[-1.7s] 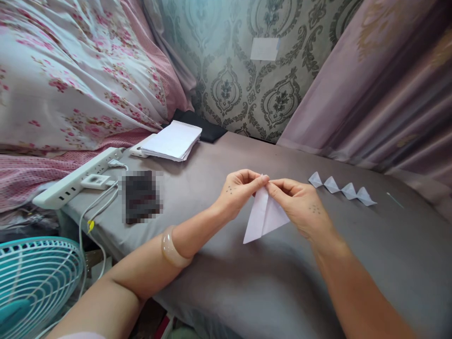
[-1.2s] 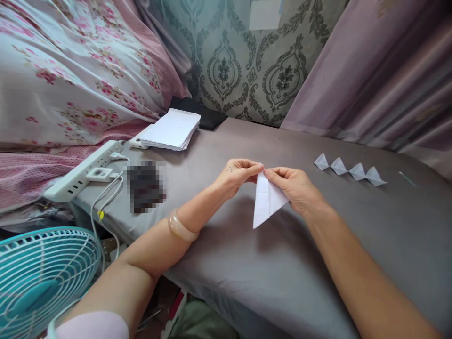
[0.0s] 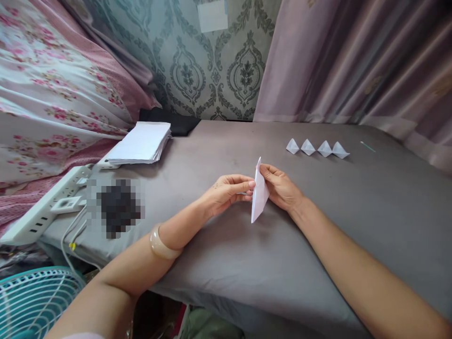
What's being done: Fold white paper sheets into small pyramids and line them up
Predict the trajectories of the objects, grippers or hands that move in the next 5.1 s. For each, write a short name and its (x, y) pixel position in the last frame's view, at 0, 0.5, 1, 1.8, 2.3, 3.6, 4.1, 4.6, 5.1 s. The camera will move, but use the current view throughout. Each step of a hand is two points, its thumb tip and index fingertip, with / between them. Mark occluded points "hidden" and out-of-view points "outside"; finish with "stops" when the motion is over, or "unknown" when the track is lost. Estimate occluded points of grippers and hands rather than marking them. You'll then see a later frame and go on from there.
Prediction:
folded white paper sheet: (259, 192) (258, 190) (242, 179) (245, 178) (245, 179) (255, 191) (258, 191) (250, 185) (250, 187)
left hand: (257, 184)/(258, 185) (257, 184)/(258, 181) (245, 182)/(243, 185) (240, 177)/(243, 170) (238, 182)/(244, 167) (249, 178)/(251, 181) (251, 180)/(251, 184) (243, 180)/(241, 185) (238, 184)/(238, 185)
right hand: (260, 166)/(258, 171) (264, 166)/(261, 171) (258, 171)/(259, 167) (258, 181)/(256, 169) (260, 185)/(247, 168) (258, 172)/(252, 176) (259, 169)/(257, 174) (260, 182)/(259, 186) (261, 184)/(260, 182)

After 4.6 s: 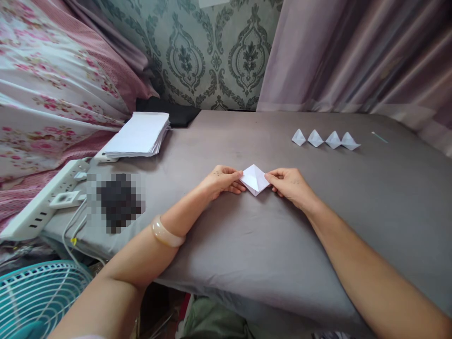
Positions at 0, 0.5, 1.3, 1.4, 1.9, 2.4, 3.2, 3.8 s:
left hand: (247, 174)/(245, 179) (242, 178)/(241, 179) (250, 190)/(253, 192) (251, 190)/(254, 193) (248, 193)/(255, 192) unknown
right hand: (265, 176)/(263, 180) (266, 177)/(265, 176) (269, 184)/(255, 183) (269, 187)/(255, 185) (268, 195)/(255, 187) (267, 199)/(255, 191) (261, 192)/(255, 190) (263, 188)/(255, 187)

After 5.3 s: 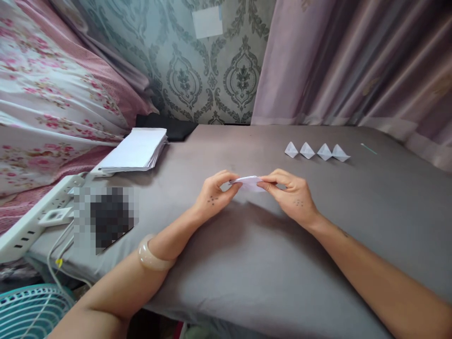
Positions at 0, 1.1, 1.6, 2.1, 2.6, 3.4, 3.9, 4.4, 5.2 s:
folded white paper sheet: (249, 183) (244, 187) (246, 187) (255, 181) (254, 193) stops
left hand: (242, 184)/(243, 183) (242, 182)/(239, 185) (249, 190)/(245, 186) (242, 180)/(242, 185) (246, 200)/(246, 193) (247, 190)/(243, 195) (242, 187)/(241, 191) stops
right hand: (259, 182)/(258, 182) (259, 182)/(259, 185) (251, 187)/(249, 188) (271, 185)/(259, 188) (275, 201)/(258, 197) (259, 199)/(258, 197) (267, 189)/(267, 195) (266, 188)/(272, 196) (265, 188)/(271, 197)

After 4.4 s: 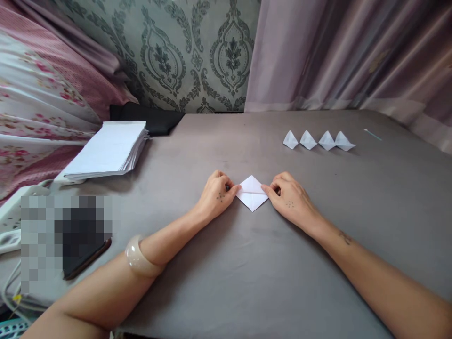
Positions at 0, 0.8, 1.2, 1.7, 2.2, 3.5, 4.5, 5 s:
left hand: (237, 187)/(234, 191) (237, 187)/(233, 192) (237, 186)/(233, 191) (237, 186)/(233, 192) (237, 186)/(233, 189) (246, 200)/(250, 200) (225, 207)/(232, 208) (233, 187)/(235, 188)
right hand: (264, 187)/(271, 195) (263, 188)/(270, 197) (268, 192)/(270, 197) (268, 188)/(272, 196) (266, 189)/(271, 194) (262, 199)/(250, 192) (252, 184)/(249, 183) (251, 186)/(247, 183)

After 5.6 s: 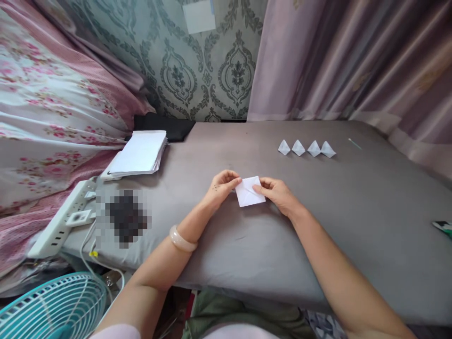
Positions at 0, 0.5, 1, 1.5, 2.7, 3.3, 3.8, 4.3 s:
folded white paper sheet: (249, 191) (248, 177) (248, 182) (249, 183) stops
left hand: (244, 180)/(239, 180) (250, 184)/(249, 179) (244, 187)/(244, 185) (244, 184)/(244, 185) (238, 187)/(238, 190) (238, 186)/(235, 190) stops
right hand: (252, 186)/(249, 183) (252, 181)/(253, 179) (257, 179)/(256, 175) (255, 185)/(254, 180) (259, 189)/(259, 195) stops

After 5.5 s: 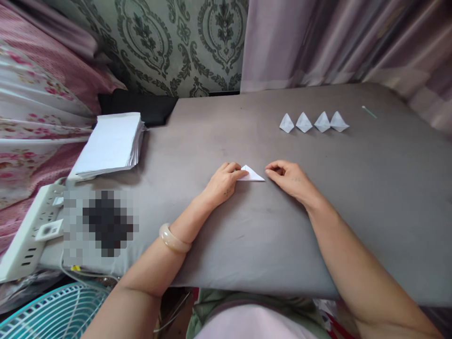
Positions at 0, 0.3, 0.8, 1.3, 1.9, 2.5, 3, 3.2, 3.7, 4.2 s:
left hand: (234, 176)/(248, 174) (234, 176)/(248, 174) (235, 176)/(248, 173) (233, 174)/(246, 173) (231, 175)/(229, 179) (231, 176)/(227, 181) (238, 184)/(245, 182) (236, 186)/(247, 178) stops
right hand: (267, 172)/(266, 172) (266, 177)/(260, 174) (264, 179)/(251, 176) (246, 190)/(241, 178) (244, 187)/(241, 178) (247, 190)/(241, 179) (252, 182)/(241, 181) (257, 176)/(244, 169) (267, 165)/(259, 163) (261, 177)/(263, 179)

